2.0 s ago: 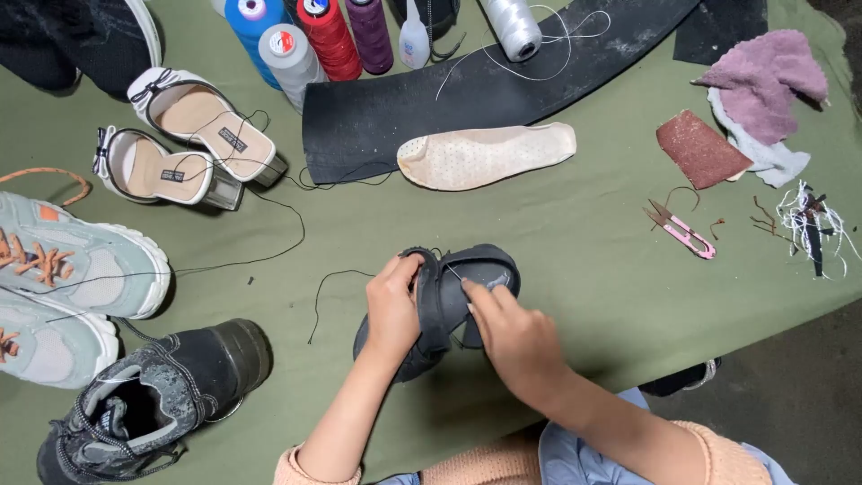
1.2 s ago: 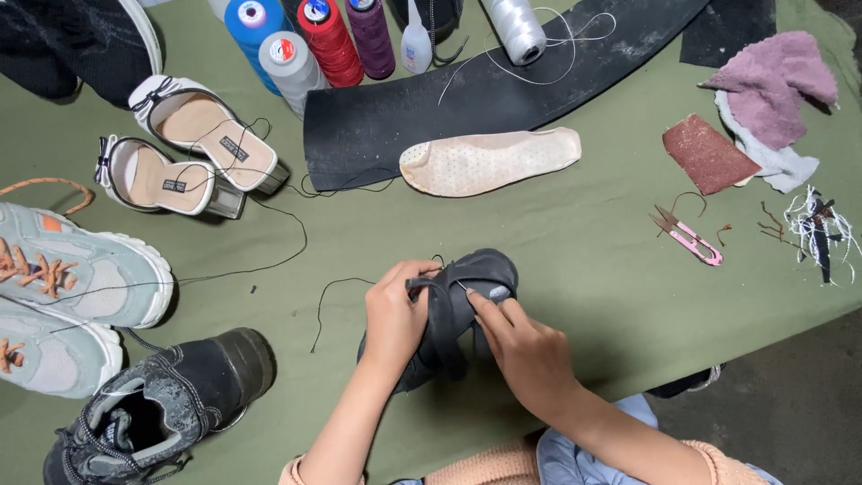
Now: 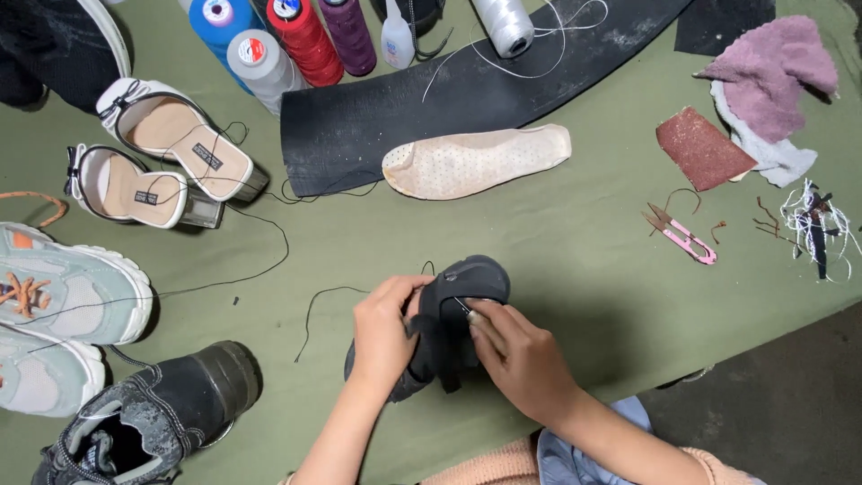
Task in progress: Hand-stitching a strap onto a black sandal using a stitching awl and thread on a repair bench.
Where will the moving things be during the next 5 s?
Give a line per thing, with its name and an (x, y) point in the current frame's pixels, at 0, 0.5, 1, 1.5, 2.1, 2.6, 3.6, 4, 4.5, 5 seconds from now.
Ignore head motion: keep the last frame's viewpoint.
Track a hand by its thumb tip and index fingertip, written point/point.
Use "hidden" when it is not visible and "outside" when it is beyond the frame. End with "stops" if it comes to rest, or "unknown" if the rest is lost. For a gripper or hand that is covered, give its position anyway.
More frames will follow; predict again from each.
black strapped sandal: (431, 327) (430, 331) (430, 329) (431, 327) (433, 329) (449, 357) (460, 394) (452, 398) (458, 387) (460, 391)
wooden-handled stitching awl: (473, 315) (472, 320) (476, 315) (473, 304) (471, 313) (514, 374) (523, 411) (513, 407) (519, 408) (523, 419)
left hand: (414, 295)/(433, 286) (409, 308)/(431, 284) (415, 286)/(435, 283) (416, 284)/(435, 280) (414, 298)/(430, 283) (475, 362)/(483, 358) (483, 422)/(490, 405) (479, 428)/(487, 407) (455, 392)/(471, 356) (461, 366)/(454, 351)
right hand: (477, 330)/(469, 303) (473, 324)/(461, 305) (472, 316)/(461, 301) (472, 304)/(462, 297) (472, 321)/(468, 294) (507, 376)/(499, 358) (506, 407)/(495, 375) (502, 409)/(492, 375) (506, 404)/(496, 367) (508, 413)/(491, 386)

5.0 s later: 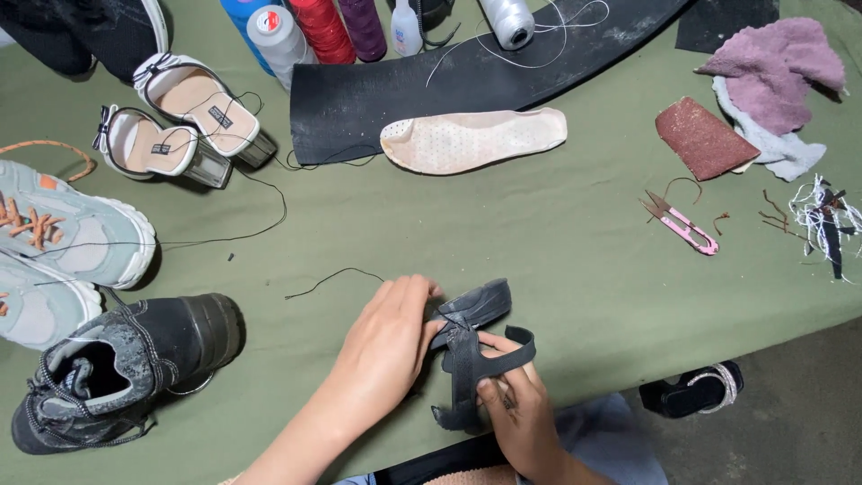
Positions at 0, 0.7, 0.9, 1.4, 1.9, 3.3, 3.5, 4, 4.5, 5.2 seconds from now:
black strapped sandal: (436, 350) (434, 348) (433, 345) (435, 339) (428, 333) (395, 289) (394, 290) (389, 289) (393, 293) (394, 294)
wooden-handled stitching awl: (501, 388) (498, 386) (496, 383) (486, 370) (492, 369) (442, 286) (442, 285) (443, 272) stops
black stitching thread: (353, 269) (351, 270) (351, 270) (354, 283) (387, 305) (411, 241) (407, 243) hidden hidden hidden
left hand: (438, 320)/(431, 305) (439, 311)/(427, 315) (437, 305)/(430, 298) (427, 302)/(411, 315) (424, 345)/(439, 343) (388, 261)/(402, 223) (385, 246)/(400, 225) (365, 259)/(398, 222) (399, 253)/(398, 227) (411, 260)/(399, 231)
right hand: (485, 378)/(472, 354) (483, 377)/(474, 358) (482, 374)/(472, 361) (475, 362)/(470, 332) (479, 360)/(473, 328) (429, 288)/(429, 274) (430, 290)/(430, 271) (458, 296)/(434, 266) (439, 281)/(433, 270) (443, 284)/(435, 270)

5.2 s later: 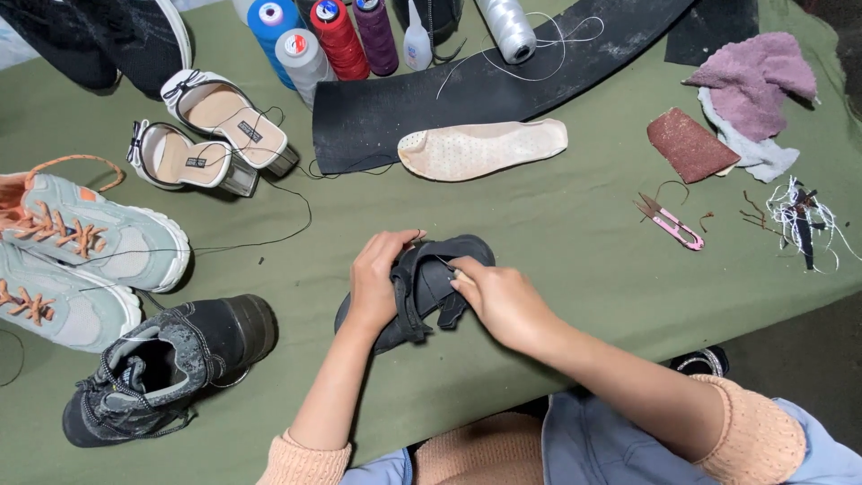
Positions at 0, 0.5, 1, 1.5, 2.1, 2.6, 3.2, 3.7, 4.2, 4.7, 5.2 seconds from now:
wooden-handled stitching awl: (461, 276) (463, 276) (456, 279) (464, 291) (470, 254) (483, 259) (462, 265) stops
left hand: (431, 261)/(420, 235) (416, 250)/(421, 239) (412, 248)/(416, 242) (411, 248)/(414, 242) (418, 257)/(413, 243) (412, 234)/(411, 240) (412, 235)/(413, 237) (412, 236)/(413, 237) (412, 236)/(414, 237) (414, 236)/(414, 238) (421, 253)/(416, 245)
right hand: (460, 282)/(451, 270) (461, 274)/(451, 270) (460, 280)/(450, 277) (469, 291)/(454, 292) (470, 258)/(459, 241) (482, 263)/(471, 253) (460, 269)/(459, 261) (460, 277)/(453, 265) (459, 275)/(454, 262) (459, 275)/(454, 262) (461, 266)/(455, 266)

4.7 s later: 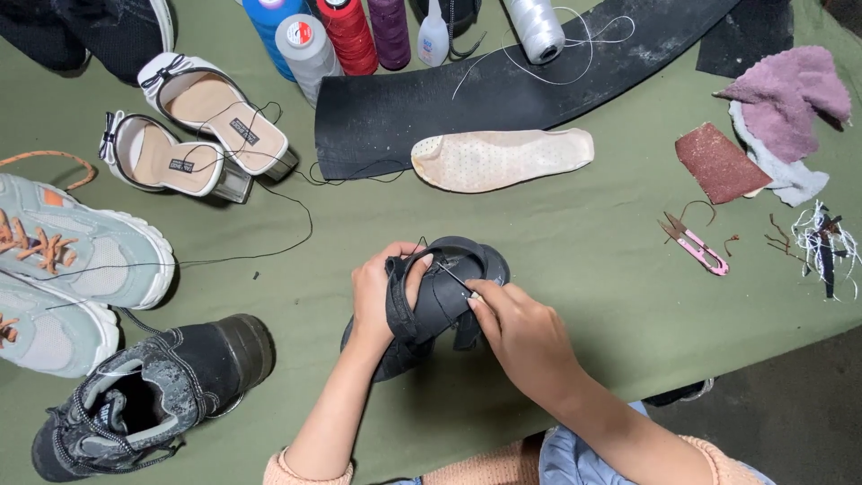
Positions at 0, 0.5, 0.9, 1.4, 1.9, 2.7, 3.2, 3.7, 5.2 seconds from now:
black strapped sandal: (426, 307) (426, 309) (426, 311) (422, 311) (422, 313) (437, 324) stops
wooden-handled stitching awl: (477, 296) (473, 291) (469, 292) (467, 283) (465, 283) (485, 322) (489, 330) (480, 324) (481, 316)
black stitching thread: (422, 241) (422, 241) (422, 241) (422, 241) (422, 241) (441, 278) (430, 273) (439, 276) (425, 258)
left hand: (426, 256)/(425, 257) (433, 274)/(428, 266) (434, 271)/(428, 267) (428, 266)/(426, 266) (413, 267)/(427, 265) (444, 310)/(443, 296) (426, 279)/(428, 287) (427, 287)/(438, 289) (411, 251)/(407, 260)
right hand: (477, 304)/(470, 287) (476, 289)/(468, 288) (464, 295)/(462, 286) (469, 278)/(463, 281) (463, 272)/(457, 279) (481, 327)/(484, 330) (485, 333)/(482, 328) (478, 330)/(472, 314) (476, 314)/(463, 309)

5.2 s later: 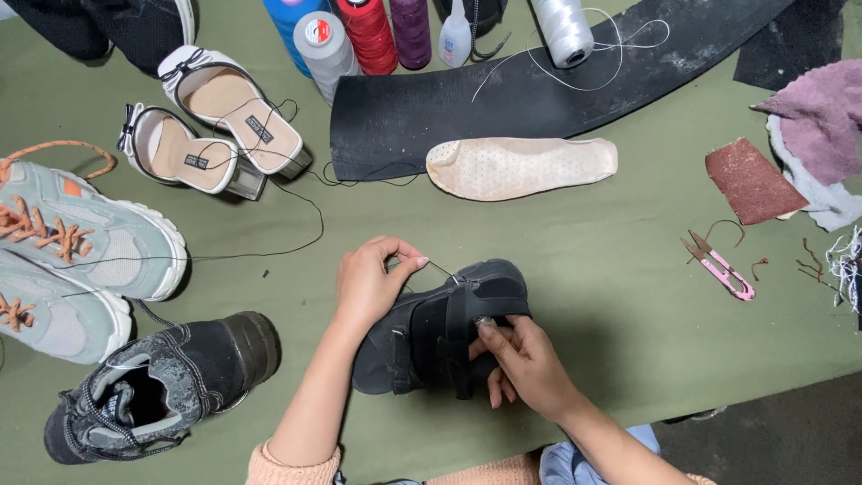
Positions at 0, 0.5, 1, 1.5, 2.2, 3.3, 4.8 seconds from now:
wooden-handled stitching awl: (490, 329) (485, 320) (477, 313) (474, 311) (478, 319) (497, 345) (499, 331)
black stitching thread: (436, 267) (385, 264) (385, 264) (385, 264) (385, 264) (385, 264) (417, 257)
left hand: (422, 258)/(418, 266) (427, 339)/(446, 289) (431, 277)/(442, 282) (434, 282)/(436, 290) (437, 283)/(435, 293) (439, 303)/(451, 305) (440, 286)/(441, 297)
right hand: (485, 327)/(472, 320) (479, 316)/(472, 322) (470, 317)/(476, 302) (475, 310)/(471, 309) (476, 326)/(477, 310) (498, 347)/(499, 341) (495, 335)/(495, 338)

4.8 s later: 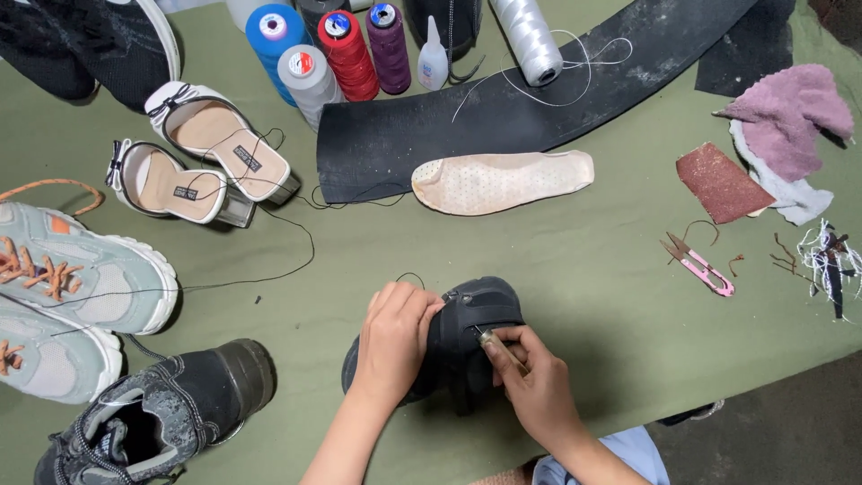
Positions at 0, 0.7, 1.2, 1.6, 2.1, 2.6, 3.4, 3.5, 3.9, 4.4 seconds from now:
black stitching thread: (408, 273) (412, 272) (415, 270) (417, 272) (432, 289) stops
left hand: (433, 301)/(434, 311) (419, 297)/(431, 302) (421, 318)/(430, 311) (433, 319)/(439, 307) (426, 308)/(431, 310) (443, 300)/(432, 307) (440, 300)/(438, 303) (438, 300)/(437, 302) (421, 311)/(433, 300) (442, 276)/(407, 295)

